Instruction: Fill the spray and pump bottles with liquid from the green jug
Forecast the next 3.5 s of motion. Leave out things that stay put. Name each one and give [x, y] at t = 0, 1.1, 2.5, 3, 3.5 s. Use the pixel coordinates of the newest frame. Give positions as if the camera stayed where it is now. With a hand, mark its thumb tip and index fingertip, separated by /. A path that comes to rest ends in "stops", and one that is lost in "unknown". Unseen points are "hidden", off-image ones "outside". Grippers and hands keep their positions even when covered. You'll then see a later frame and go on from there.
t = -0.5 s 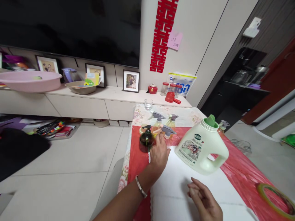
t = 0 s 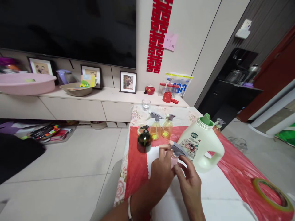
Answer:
clear pink spray bottle: [173, 161] [173, 182] [172, 180] stops
grey and pink trigger spray head: [177, 150] [186, 162] [157, 155] stops
pale green detergent jug: [200, 145] [200, 145] [200, 145] [199, 143] [223, 154]
left hand: [172, 160]/[172, 149] [176, 201]/[175, 166] [173, 190]/[168, 162] [176, 192]/[167, 161] [176, 191]/[168, 161]

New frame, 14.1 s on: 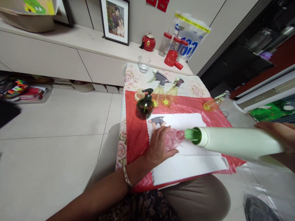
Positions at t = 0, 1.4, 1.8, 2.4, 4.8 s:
clear pink spray bottle: [173, 139] [174, 139] [173, 139] [172, 139] [167, 139]
grey and pink trigger spray head: [158, 121] [158, 121] [158, 121] [158, 121] [162, 115]
pale green detergent jug: hidden hidden hidden [238, 143] [206, 111]
left hand: [177, 151]/[170, 127] [177, 152]/[170, 127] [177, 151]/[171, 127] [176, 151]/[168, 126] [155, 123]/[152, 125]

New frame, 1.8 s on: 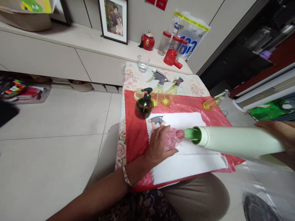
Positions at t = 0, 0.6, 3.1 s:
clear pink spray bottle: [173, 139] [172, 138] [166, 139]
grey and pink trigger spray head: [157, 120] [157, 120] [162, 115]
pale green detergent jug: hidden [238, 142] [206, 110]
left hand: [176, 150]/[170, 126] [175, 150]/[168, 125] [154, 123]/[151, 124]

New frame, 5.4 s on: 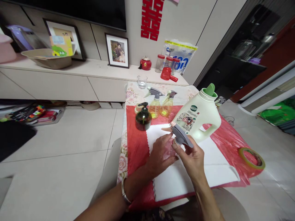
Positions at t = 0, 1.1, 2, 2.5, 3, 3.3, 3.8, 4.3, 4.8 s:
clear pink spray bottle: hidden [170, 151] [169, 151] [168, 152] [168, 151] [168, 151] [169, 152] [171, 152] [255, 146]
grey and pink trigger spray head: [181, 136] [182, 137] [181, 138] [181, 139] [180, 139] [180, 139] [179, 139] [181, 144] outside
right hand: [174, 144]/[176, 137] [175, 145]/[176, 139] [174, 144]/[173, 141] [172, 144]/[173, 140] [173, 144]/[173, 140] [173, 144]/[171, 143] [173, 143]/[169, 141] [167, 158]/[172, 139] [242, 147]/[258, 138]

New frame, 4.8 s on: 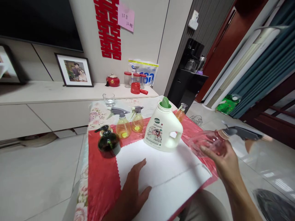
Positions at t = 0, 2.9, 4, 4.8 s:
clear pink spray bottle: [207, 144] [183, 123] stops
grey and pink trigger spray head: [244, 134] [189, 115] stops
dark green round pump bottle: [109, 145] [116, 145] [140, 168] [132, 165]
black pump head: [104, 130] [111, 130] [145, 150] [144, 157]
left hand: [144, 186]/[142, 164] [125, 152]/[109, 136] [145, 178]/[133, 154] [138, 171]/[122, 154]

